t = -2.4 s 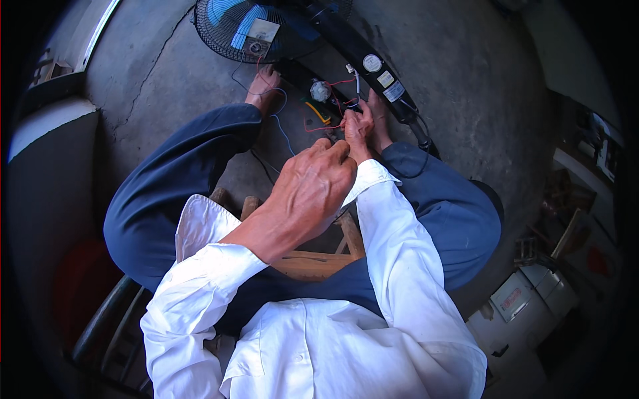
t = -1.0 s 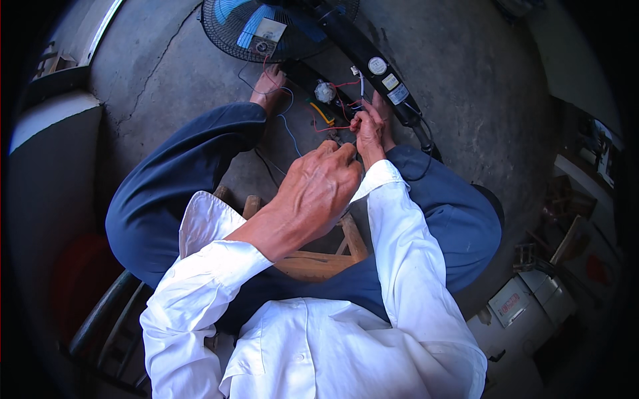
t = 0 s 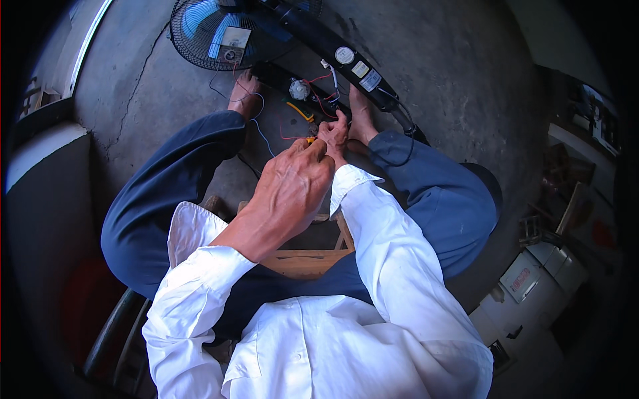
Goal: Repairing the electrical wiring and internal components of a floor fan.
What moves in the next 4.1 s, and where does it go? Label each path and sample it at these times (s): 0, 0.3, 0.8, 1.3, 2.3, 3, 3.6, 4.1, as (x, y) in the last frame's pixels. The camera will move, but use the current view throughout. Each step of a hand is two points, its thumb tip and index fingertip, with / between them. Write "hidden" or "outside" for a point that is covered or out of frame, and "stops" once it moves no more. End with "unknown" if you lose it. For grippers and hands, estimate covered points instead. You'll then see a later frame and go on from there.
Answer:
right hand: (323, 123)/(336, 112) (323, 124)/(336, 112) (322, 124)/(337, 112) (322, 125)/(338, 113) (322, 125)/(338, 112) (322, 124)/(339, 110) (325, 124)/(339, 113) (326, 127)/(325, 125)

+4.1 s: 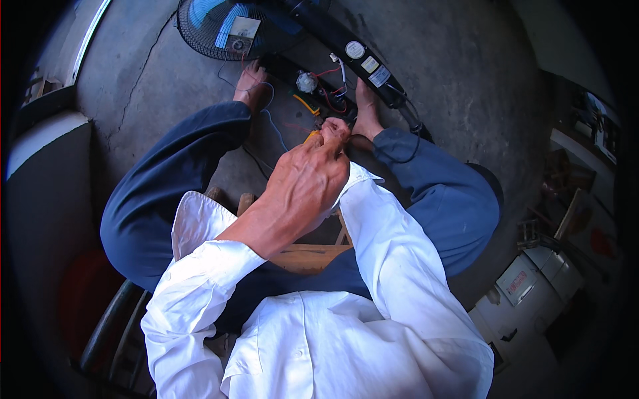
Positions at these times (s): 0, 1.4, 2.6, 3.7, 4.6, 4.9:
right hand: (328, 121)/(327, 119) (342, 105)/(335, 103) (354, 98)/(342, 100) (352, 90)/(340, 95) stops

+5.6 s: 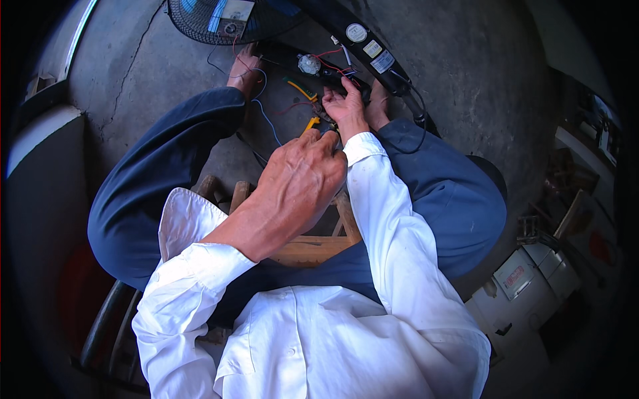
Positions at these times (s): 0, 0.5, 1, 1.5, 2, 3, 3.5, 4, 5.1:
right hand: (343, 76)/(338, 78) (342, 75)/(337, 79) (342, 73)/(337, 78) (343, 75)/(337, 78) (342, 80)/(337, 78) (354, 84)/(339, 80) (355, 83)/(338, 77) (354, 83)/(337, 78) (350, 80)/(337, 78)

